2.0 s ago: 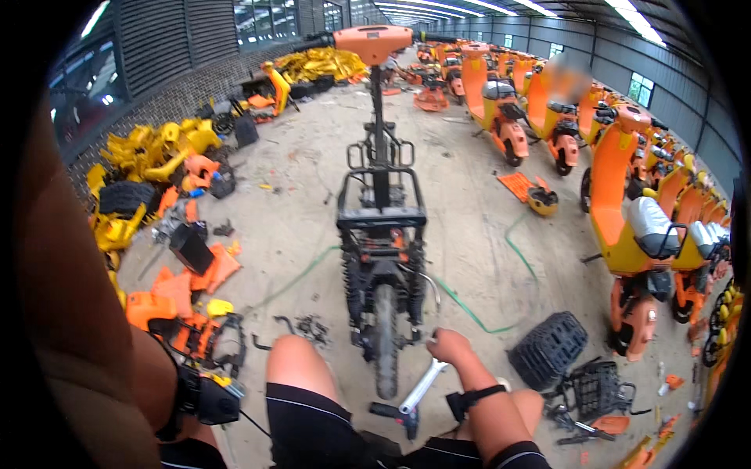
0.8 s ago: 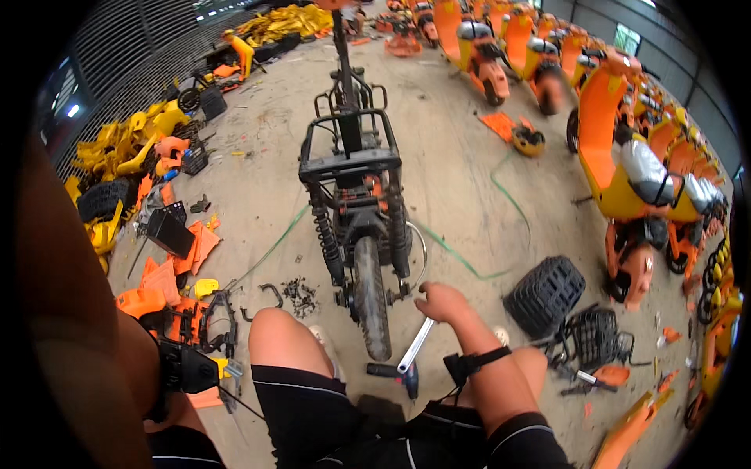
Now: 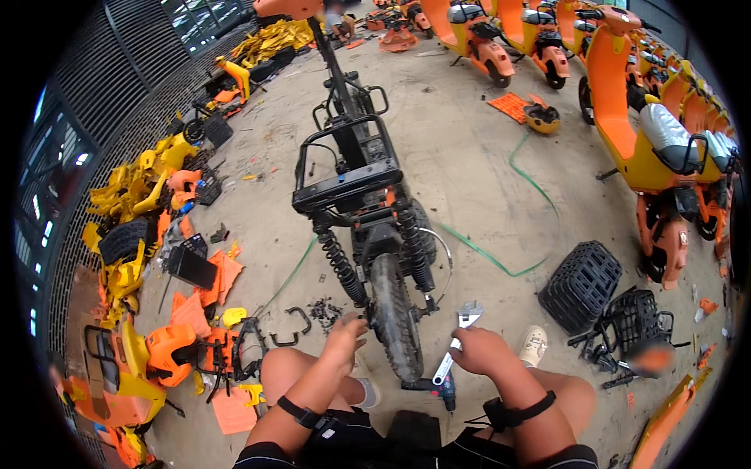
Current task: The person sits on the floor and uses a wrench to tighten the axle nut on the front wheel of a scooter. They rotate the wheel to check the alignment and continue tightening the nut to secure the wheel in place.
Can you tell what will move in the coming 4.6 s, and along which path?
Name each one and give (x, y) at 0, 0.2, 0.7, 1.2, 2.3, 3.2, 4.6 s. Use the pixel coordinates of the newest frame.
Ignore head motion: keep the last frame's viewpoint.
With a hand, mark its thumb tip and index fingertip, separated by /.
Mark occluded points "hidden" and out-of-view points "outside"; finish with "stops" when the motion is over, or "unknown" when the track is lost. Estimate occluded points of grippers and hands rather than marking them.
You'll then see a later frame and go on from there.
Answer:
left hand: (362, 320)/(357, 313) (375, 316)/(363, 307) (406, 331)/(390, 324) (406, 328)/(387, 320) (400, 361)/(395, 346) (378, 307)/(385, 303) (385, 320)/(390, 320)
right hand: (454, 352)/(460, 340) (446, 347)/(452, 334) (442, 354)/(448, 341) (434, 352)/(440, 340) (413, 347)/(428, 338) (391, 300)/(399, 307) (395, 336)/(407, 326)

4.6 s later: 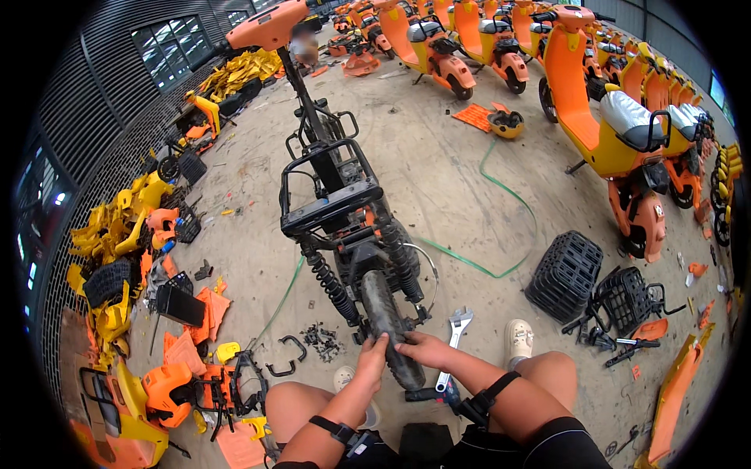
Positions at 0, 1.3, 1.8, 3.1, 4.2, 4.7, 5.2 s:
left hand: (381, 333)/(386, 334) (385, 334)/(386, 336) (385, 335)/(388, 337) (382, 333)/(385, 336) (372, 324)/(382, 329) (366, 311)/(357, 302) (404, 342)/(402, 330)
right hand: (394, 346)/(404, 337) (406, 338)/(405, 333) (407, 339)/(410, 335) (406, 340)/(408, 335) (421, 333)/(426, 327) (425, 330)/(434, 326) (419, 327)/(428, 330)

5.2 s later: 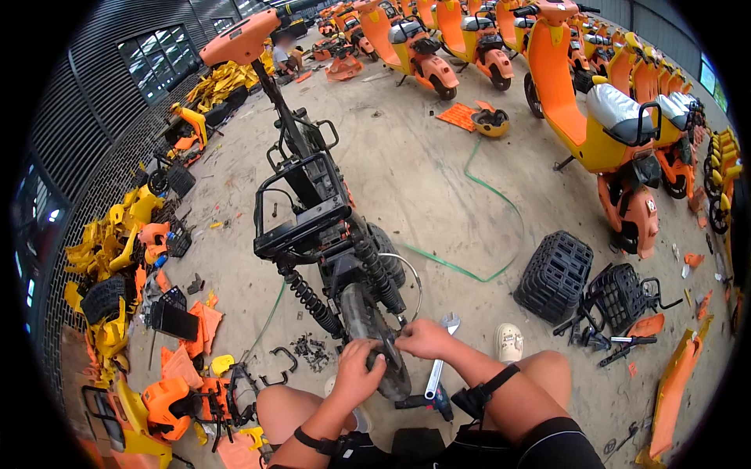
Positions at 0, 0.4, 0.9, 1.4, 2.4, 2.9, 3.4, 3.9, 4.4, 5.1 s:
left hand: (381, 359)/(379, 346) (375, 362)/(367, 343) (360, 359)/(373, 361) (344, 343)/(367, 348) (353, 352)/(375, 359) (330, 335)/(344, 339) (350, 350)/(363, 355) (352, 349)/(367, 357) (357, 353)/(378, 361) (354, 352)/(374, 354)
right hand: (397, 343)/(408, 344) (438, 325)/(445, 314) (384, 384)/(393, 365) (375, 358)/(377, 350) (390, 381)/(390, 375) (400, 330)/(405, 320) (393, 367)/(395, 355) (392, 379)/(393, 365) (391, 386)/(394, 368) (390, 385)/(396, 368)

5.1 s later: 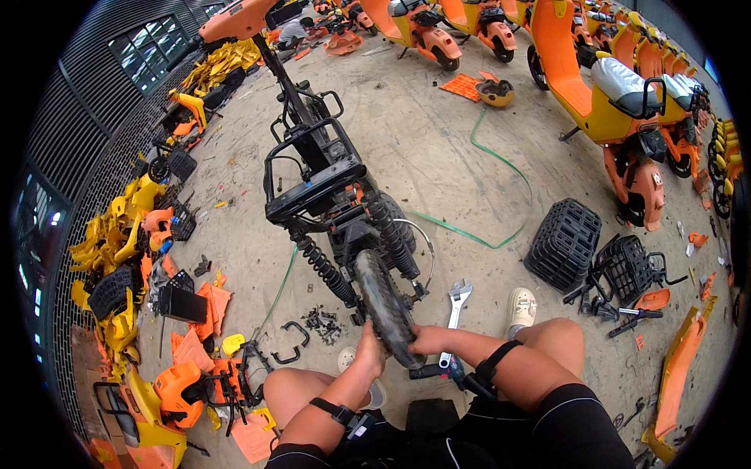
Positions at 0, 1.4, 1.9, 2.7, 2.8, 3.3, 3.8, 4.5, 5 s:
left hand: (370, 318)/(389, 320) (372, 323)/(386, 330) (363, 314)/(381, 320) (352, 304)/(364, 308) (356, 309)/(367, 313) (364, 310)/(376, 319) (370, 312)/(386, 324) (335, 281)/(341, 285) (345, 302)/(351, 301)
right hand: (407, 351)/(412, 334) (389, 286)/(389, 285) (415, 323)/(415, 326) (402, 328)/(394, 323) (397, 315)/(390, 309) (407, 296)/(405, 293) (434, 319)/(426, 317) (425, 319)/(418, 313) (418, 346)/(413, 338)

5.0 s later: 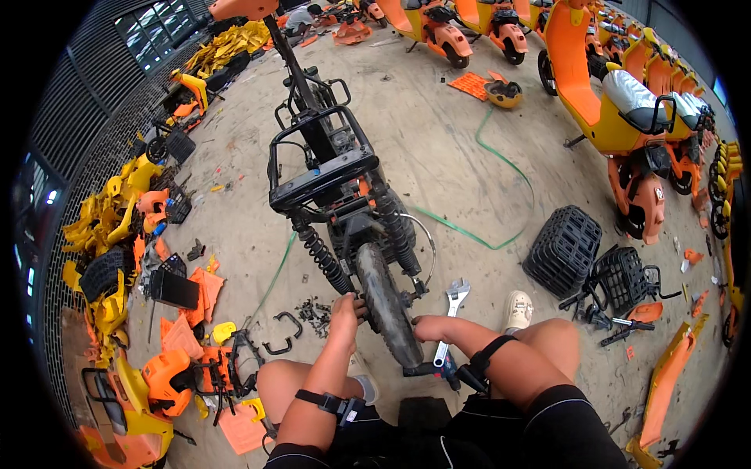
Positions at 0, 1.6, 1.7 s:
left hand: (349, 294)/(354, 293) (369, 307)/(382, 314) (369, 308)/(382, 315)

